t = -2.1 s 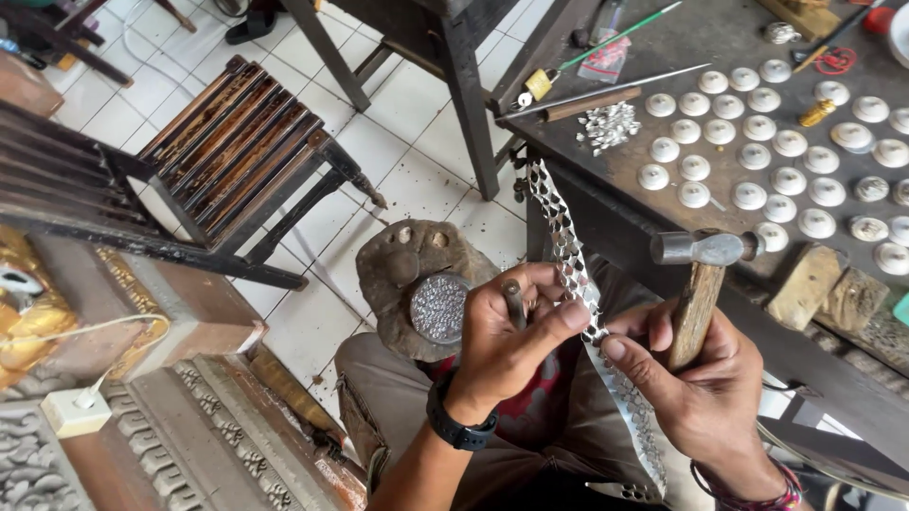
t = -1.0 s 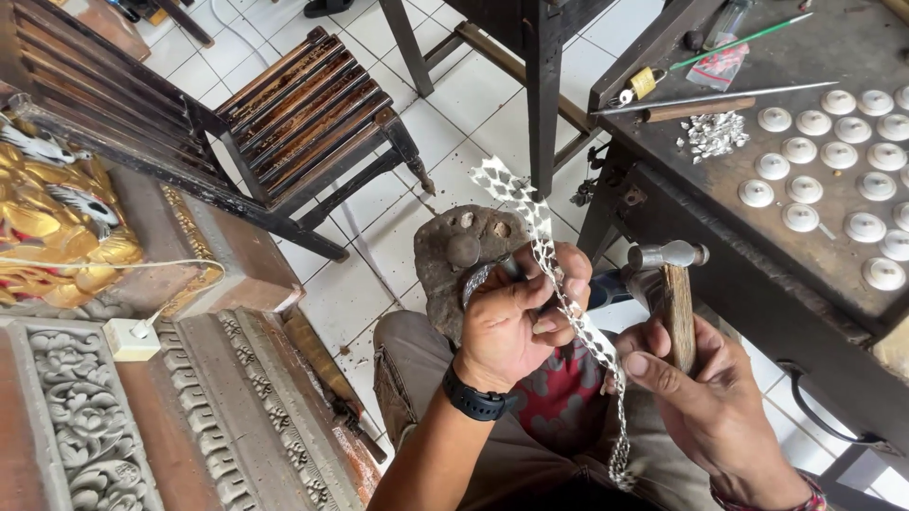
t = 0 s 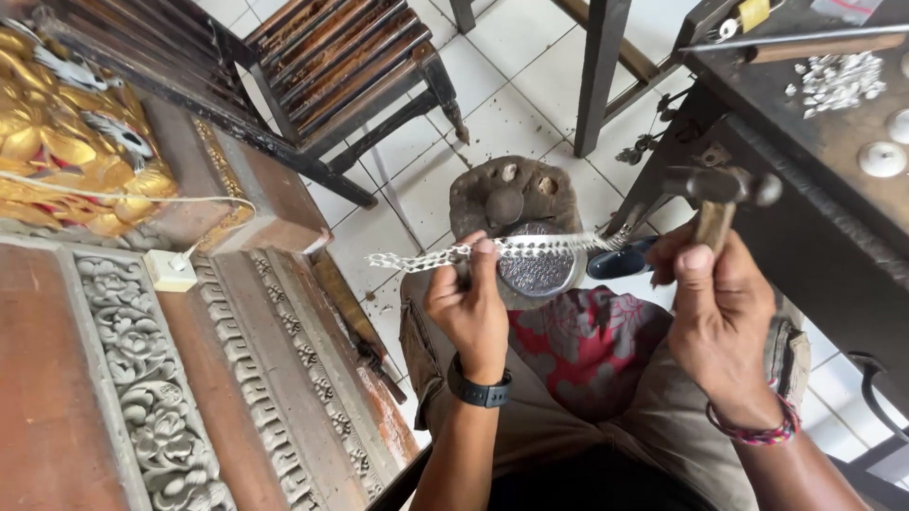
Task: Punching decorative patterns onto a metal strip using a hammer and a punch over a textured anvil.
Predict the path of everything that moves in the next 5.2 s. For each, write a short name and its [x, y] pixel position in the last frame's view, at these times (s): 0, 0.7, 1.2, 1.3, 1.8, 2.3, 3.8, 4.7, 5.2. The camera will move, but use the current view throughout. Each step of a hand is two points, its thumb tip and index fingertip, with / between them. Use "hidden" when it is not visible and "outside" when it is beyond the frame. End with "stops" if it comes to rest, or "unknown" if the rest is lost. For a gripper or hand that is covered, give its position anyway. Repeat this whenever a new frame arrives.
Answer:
wooden-handled ball-peen hammer: [712, 227] [648, 227] [678, 242] [672, 267] [668, 310] [636, 331] [614, 295] stops
steel punch: [463, 273] [541, 268] [594, 265] [594, 246] [563, 250] [526, 233] [517, 234] [547, 248] [547, 255]
perforated silver metal strip: [504, 247] [586, 253] [633, 281] [627, 281] [607, 237] [569, 254] [557, 230] [561, 240] [560, 238]
left hand: [487, 250]/[488, 286] [591, 293]/[584, 297] [592, 274]/[616, 275] [598, 258]/[618, 246] [601, 254]/[599, 244] [561, 229]/[556, 226] [511, 230]/[519, 222] [553, 255]/[550, 242] [557, 260]/[550, 252]
right hand: [690, 252]/[662, 251] [597, 235]/[614, 238] [637, 259]/[635, 254] [635, 288]/[630, 280] [613, 329]/[618, 310] [595, 346]/[600, 334] [582, 303]/[587, 303] stops

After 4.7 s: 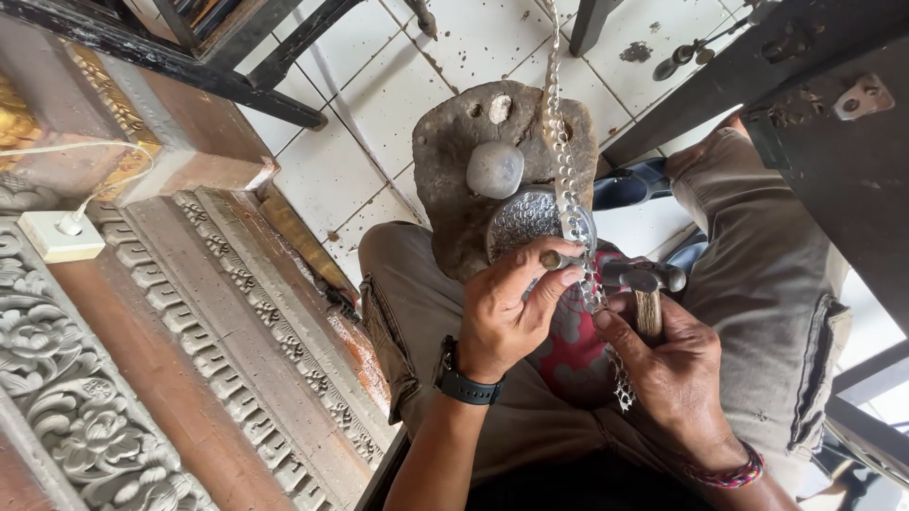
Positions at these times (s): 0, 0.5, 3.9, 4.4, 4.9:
wooden-handled ball-peen hammer: [648, 305] [650, 307] hidden [755, 328] [623, 318]
steel punch: [564, 261] [562, 265] [572, 281] [593, 284] [587, 286]
left hand: [572, 271]/[570, 254] [576, 271]/[567, 263] [578, 289]/[581, 273] [592, 291]/[590, 265] [575, 288]/[584, 266]
right hand: [601, 315]/[609, 314] [603, 316]/[608, 314] [819, 412]/[793, 407] [745, 381]/[736, 361] [685, 405]/[662, 362]

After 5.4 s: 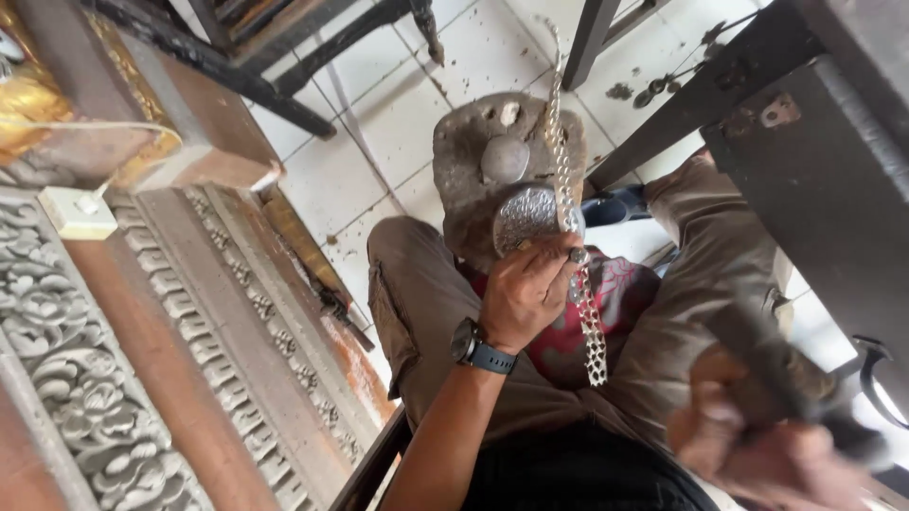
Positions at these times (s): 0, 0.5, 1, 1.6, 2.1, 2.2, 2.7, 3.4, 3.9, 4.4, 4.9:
wooden-handled ball-peen hammer: [795, 390] [655, 238] [645, 227] [648, 228] [679, 212] [697, 201] [674, 201] [690, 171] [681, 187] [635, 220] [636, 219]
steel punch: [577, 255] [583, 250] [543, 214] [556, 208] [540, 203] [534, 202] [533, 196] [508, 227] [523, 237] [499, 232] [538, 199]
perforated silver metal strip: [567, 210] [580, 206] [574, 210] [580, 201] [593, 199] [610, 197] [599, 191] [616, 191] [616, 178] [580, 186] [582, 186]
round textured metal anvil block: [534, 223] [534, 223] [534, 223] [534, 223] [534, 223] [534, 223] [534, 223] [534, 223] [547, 220] [541, 213] [548, 205]
left hand: [571, 260]/[579, 234] [587, 246]/[591, 238] [560, 218]/[563, 203] [569, 212]/[567, 198] [550, 211]/[550, 194] [541, 209]/[542, 192] [543, 201]/[543, 186] [539, 216]/[516, 218] [579, 253]/[529, 250] [553, 246]/[507, 232] [519, 188]/[537, 180]
right hand: [685, 366]/[686, 353] [608, 254]/[623, 274] [586, 252]/[616, 262] [592, 249]/[625, 262] [610, 245]/[642, 246] [626, 237]/[664, 243] [606, 230]/[649, 240] [626, 196]/[661, 206] [627, 207]/[660, 219] [604, 236]/[627, 251] [602, 238]/[627, 249]

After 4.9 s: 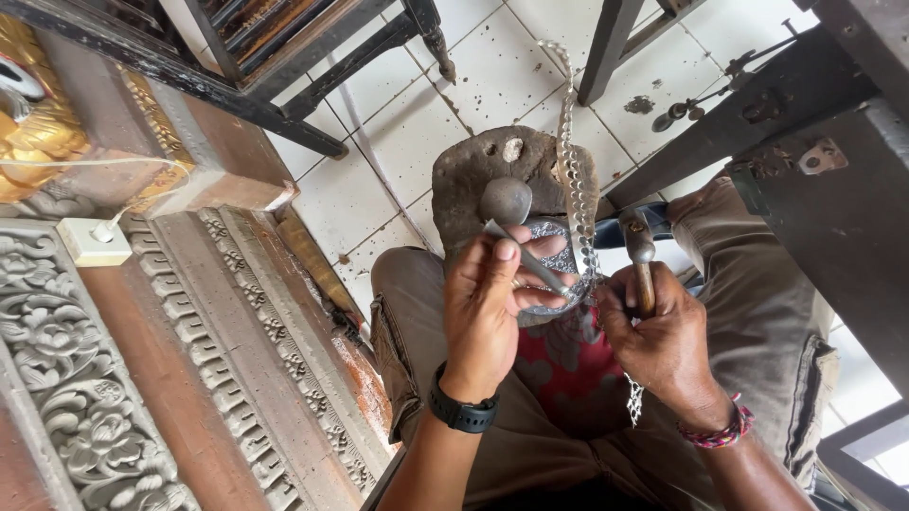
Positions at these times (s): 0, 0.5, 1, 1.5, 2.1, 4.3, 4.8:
wooden-handled ball-peen hammer: [643, 273] [639, 268] [637, 269] [637, 270] [636, 271] [623, 316] outside
steel punch: [528, 260] [544, 254] [570, 263] [569, 268] [574, 267] [589, 282] [591, 291]
left hand: [506, 248]/[527, 238] [541, 251]/[540, 235] [585, 269]/[579, 251] [591, 272]/[579, 256] [597, 273]/[583, 256] [592, 293]/[597, 268] [591, 291]/[592, 270]
right hand: [606, 291]/[634, 307] [608, 291]/[635, 305] [605, 293]/[635, 305] [607, 293]/[634, 304] [606, 296]/[634, 308] [673, 372]/[649, 330] [839, 443]/[791, 449]

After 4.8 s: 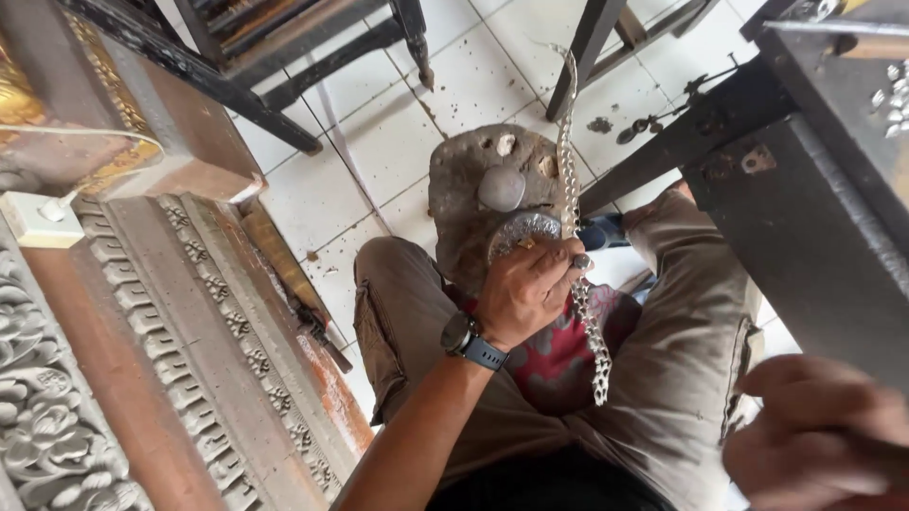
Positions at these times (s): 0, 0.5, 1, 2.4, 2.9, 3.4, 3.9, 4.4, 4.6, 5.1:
wooden-handled ball-peen hammer: [883, 461] [635, 272] [857, 414] [665, 242] [675, 246] [680, 253] [688, 257] [655, 262] [654, 281] [662, 274]
steel punch: [581, 263] [585, 251] [583, 265] [538, 211] [527, 234] [531, 246] [538, 256] [658, 195] outside outside
perforated silver metal strip: [570, 223] [573, 216] [575, 224] [592, 220] [594, 223] [593, 235] [600, 240] [595, 263] [587, 187] [600, 272]
left hand: [581, 263]/[583, 243] [584, 264]/[590, 238] [582, 264]/[588, 240] [541, 216]/[542, 203] [573, 243]/[544, 250] [576, 257]/[543, 264] [582, 257]/[555, 269] [718, 188]/[691, 203] outside outside
right hand: [781, 373]/[746, 379] [669, 327]/[652, 275] [713, 380]/[710, 341] [600, 262]/[638, 276] [601, 273]/[644, 286] [606, 289]/[650, 296] [612, 293]/[657, 301] [595, 288]/[640, 300] [598, 290]/[641, 308] [601, 296]/[647, 308]

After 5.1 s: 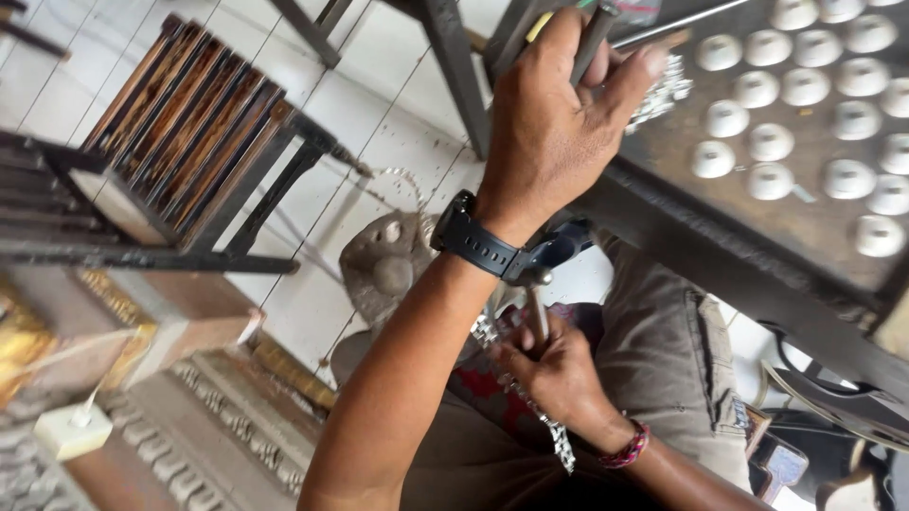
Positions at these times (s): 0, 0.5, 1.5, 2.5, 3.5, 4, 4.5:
wooden-handled ball-peen hammer: [535, 307] [523, 300] [525, 297] [522, 282] stops
steel punch: [591, 43] [360, 278] [415, 318] [416, 306] [436, 308] [434, 307] [441, 313]
perforated silver metal strip: [481, 326] [463, 301] [461, 293] [463, 285] [462, 282] [459, 281] [440, 290]
left hand: [640, 58]/[602, 55] [360, 282]/[368, 260] [427, 317]/[419, 305] [428, 306]/[420, 292] [451, 307]/[442, 295] [448, 306]/[443, 295] [451, 308]/[447, 306]
right hand: [493, 346]/[532, 344] [487, 339]/[515, 340] [481, 339]/[509, 340] [482, 324]/[507, 324] [485, 326]/[509, 325] [480, 326]/[507, 328] [519, 321]/[518, 273]

